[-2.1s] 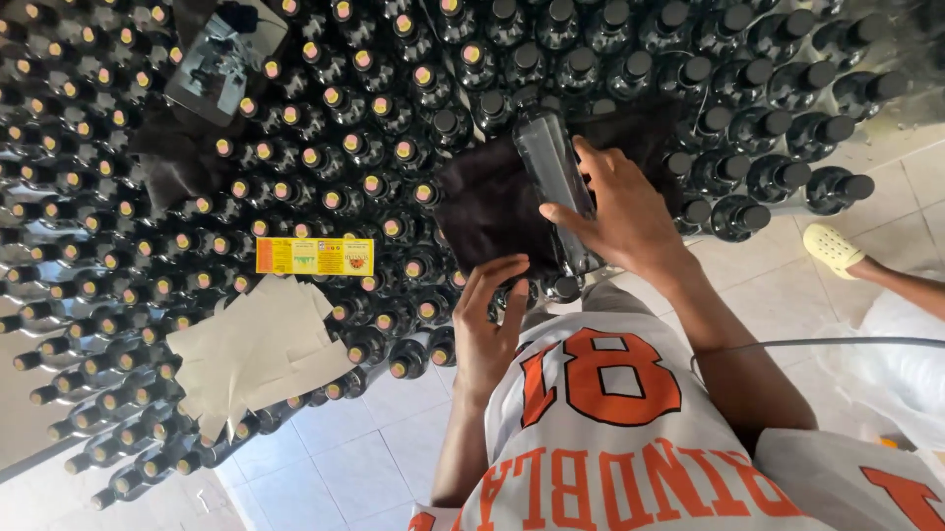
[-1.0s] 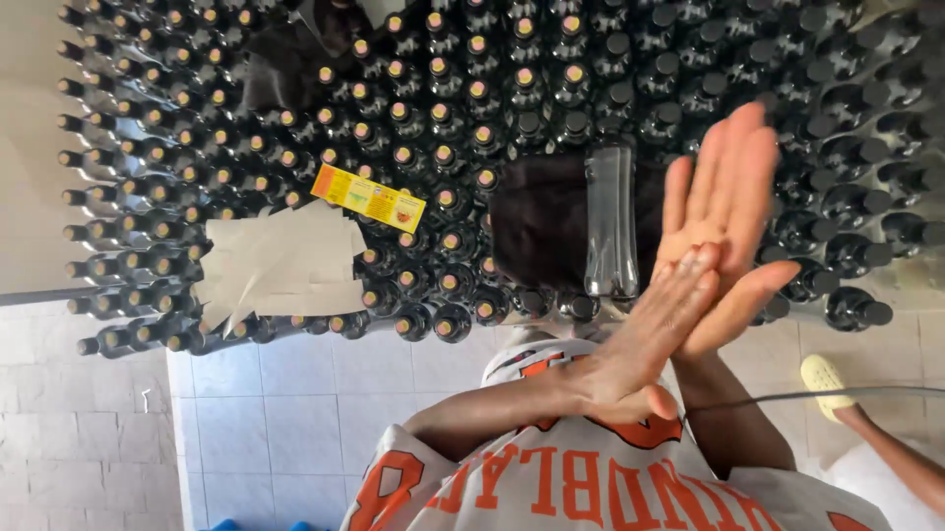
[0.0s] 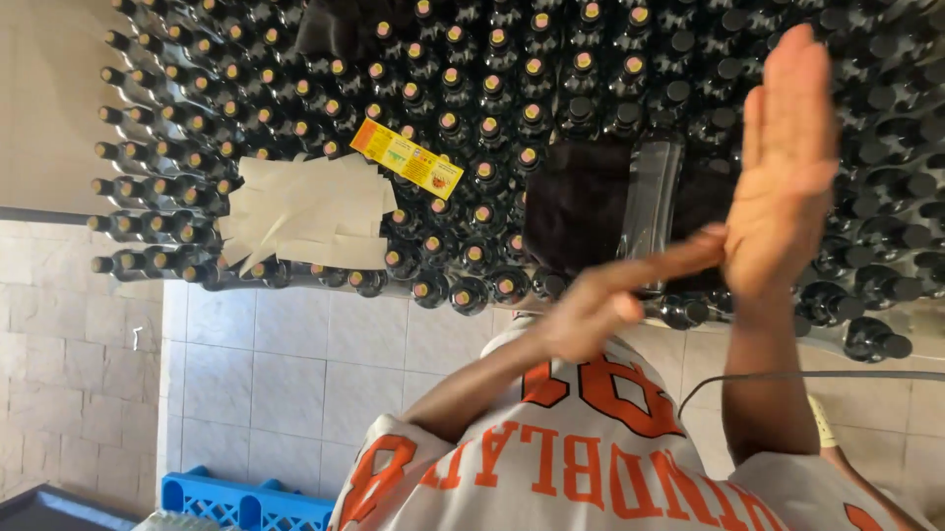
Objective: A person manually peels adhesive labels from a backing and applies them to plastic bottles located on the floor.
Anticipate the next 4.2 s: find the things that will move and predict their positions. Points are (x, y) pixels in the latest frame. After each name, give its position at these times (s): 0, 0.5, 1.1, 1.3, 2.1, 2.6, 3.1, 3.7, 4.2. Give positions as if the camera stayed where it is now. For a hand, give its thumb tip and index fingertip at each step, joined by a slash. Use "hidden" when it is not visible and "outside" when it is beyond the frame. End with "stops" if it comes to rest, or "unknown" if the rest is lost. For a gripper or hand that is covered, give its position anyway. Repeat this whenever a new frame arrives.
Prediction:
yellow adhesive label: (406, 158) (410, 159) (654, 220) (719, 255) (791, 295) (740, 324) (710, 273) (602, 249) (698, 209)
white label backing paper: hidden hidden (635, 219) (691, 248) (776, 282) (727, 329) (670, 307) (520, 236) (258, 207)
left hand: (628, 298)/(691, 227) (457, 198)/(447, 166) (594, 227)/(590, 204) (645, 252)/(639, 226) (742, 259)/(748, 249) (741, 306)/(726, 251) (596, 316)/(653, 272) (478, 228)/(501, 233) (222, 210)/(225, 192)
right hand: (801, 180)/(795, 72) (696, 226)/(690, 193) (625, 247)/(647, 212) (656, 262)/(698, 217) (877, 328)/(856, 323) (777, 328)/(781, 303) (745, 307)/(745, 307) (638, 264)/(632, 267) (738, 236)/(732, 240)

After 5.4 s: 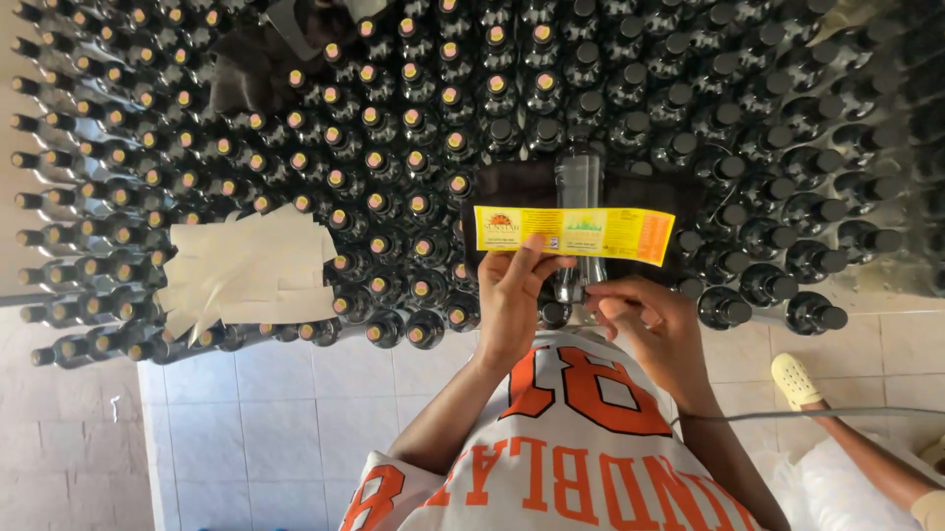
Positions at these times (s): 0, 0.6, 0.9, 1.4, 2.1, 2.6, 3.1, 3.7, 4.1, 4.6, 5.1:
clear plastic bottle with black cap: (580, 211) (580, 211) (580, 211) (580, 211) (580, 211) (580, 211) (580, 211) (580, 211) (580, 213) (640, 205) (681, 218)
yellow adhesive label: (574, 233) (589, 263) (589, 253) (592, 220) (593, 214) (591, 216) (591, 215) (589, 214) (585, 211) (641, 250) (654, 269)
left hand: (538, 238)/(545, 227) (554, 274)/(546, 262) (563, 251)/(547, 229) (566, 218)/(548, 195) (563, 210)/(551, 189) (563, 212)/(551, 190) (563, 211)/(551, 188) (562, 210)/(549, 188) (564, 209)/(547, 178) (597, 241)/(584, 211) (590, 272)/(520, 219)
right hand: (601, 305)/(592, 286) (619, 270)/(622, 262) (615, 256)/(622, 243) (614, 222)/(617, 212) (620, 218)/(625, 213) (619, 219)/(626, 213) (618, 220)/(626, 215) (612, 217)/(621, 216) (603, 212)/(611, 212) (669, 319)/(675, 222) (588, 311)/(621, 247)

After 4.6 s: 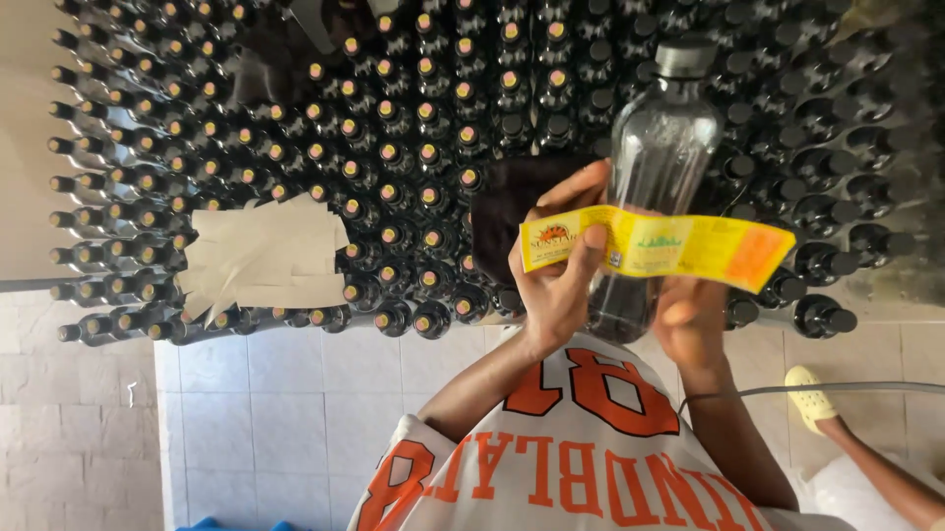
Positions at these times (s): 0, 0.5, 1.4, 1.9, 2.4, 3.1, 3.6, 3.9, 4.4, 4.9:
clear plastic bottle with black cap: (650, 199) (692, 212) (566, 253) (547, 256) (582, 211) (613, 214) (637, 213) (639, 218) (659, 221) (706, 222)
yellow adhesive label: (650, 243) (663, 266) (590, 322) (571, 313) (591, 239) (627, 246) (663, 235) (676, 238) (700, 245) (759, 250)
left hand: (605, 231)/(593, 203) (598, 263)/(530, 209) (528, 272)/(548, 262) (531, 263)/(513, 246) (580, 250)/(549, 185) (641, 261)/(598, 191) (684, 258)/(633, 176) (661, 229)/(657, 175) (706, 250)/(688, 186) (789, 293)/(765, 211)
right hand: (676, 313)/(684, 218) (596, 306)/(631, 244) (557, 294)/(601, 259) (544, 308)/(581, 271) (564, 301)/(598, 232) (613, 286)/(670, 227) (657, 264)/(713, 241) (665, 273)/(712, 256) (692, 281)/(743, 275) (782, 281)/(816, 285)

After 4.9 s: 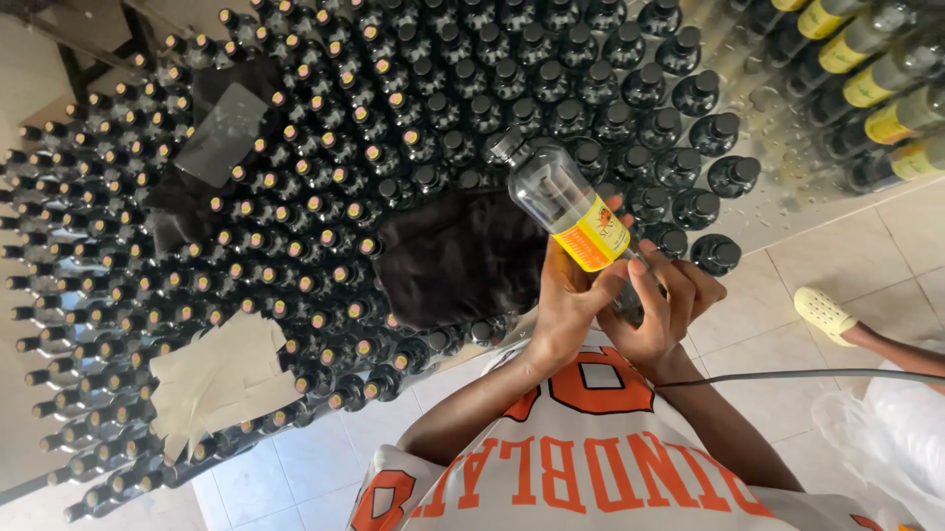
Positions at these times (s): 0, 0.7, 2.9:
clear plastic bottle with black cap: (574, 220) (860, 289) hidden
yellow adhesive label: (592, 239) (786, 278) hidden
left hand: (630, 267)/(591, 202) (765, 306)/(798, 248) (585, 228)/(539, 202)
right hand: (624, 257)/(635, 256) outside/(941, 255) outside

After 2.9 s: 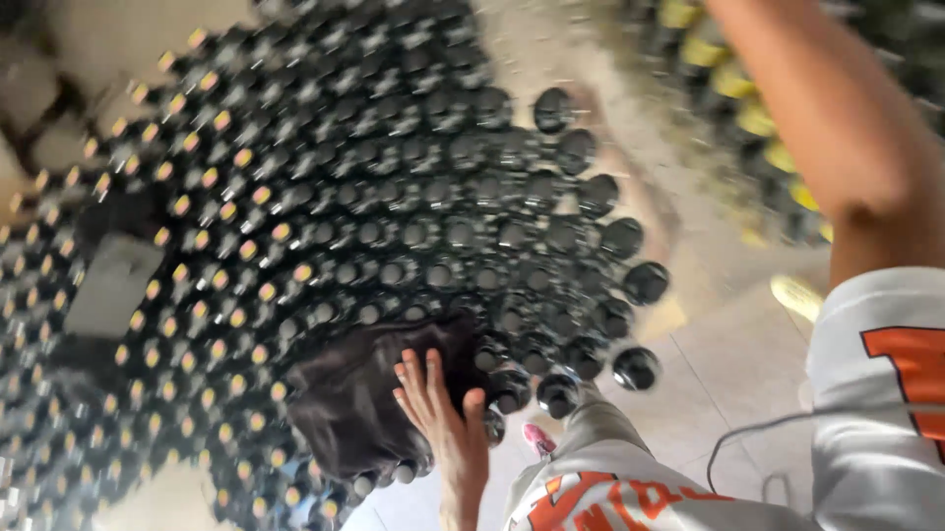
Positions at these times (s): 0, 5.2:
left hand: (475, 392)/(431, 354) outside
right hand: (550, 41)/(530, 27) outside

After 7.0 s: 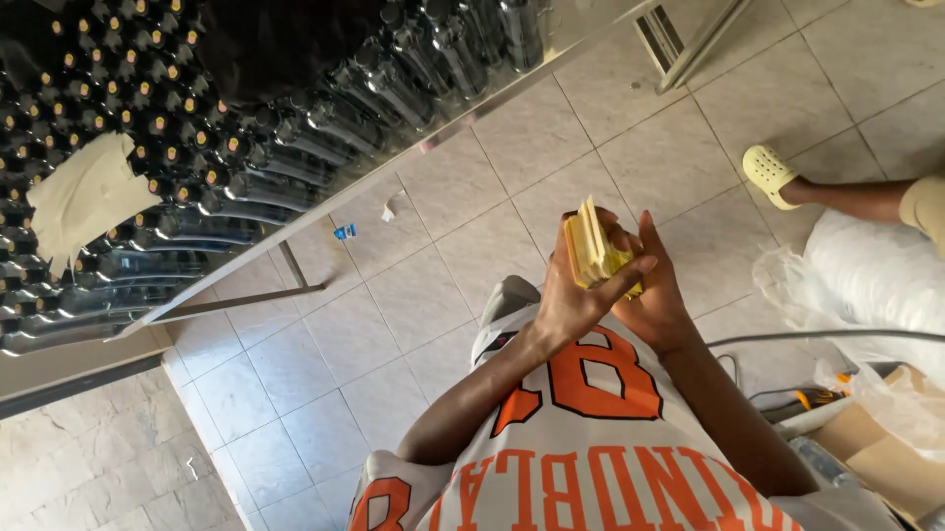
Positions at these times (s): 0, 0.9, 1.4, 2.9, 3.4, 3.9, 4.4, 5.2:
stack of yellow labels: (598, 251) (335, 146) (345, 164) (345, 14) (249, 67) (126, 114) (68, 93) (81, 104)
left hand: (650, 268)/(611, 220) (364, 136)/(347, 126) (386, 168)/(358, 131) outside (259, 57)/(269, 43) (107, 93)/(143, 77) (41, 158)/(66, 143) (43, 160)/(58, 145)
right hand: (644, 216)/(616, 241) (450, 104)/(407, 115) (409, 98)/(353, 115) (369, 79)/(366, 42) (275, 122)/(278, 90) (144, 154)/(168, 118) (113, 113)/(98, 74) (128, 113)/(101, 80)

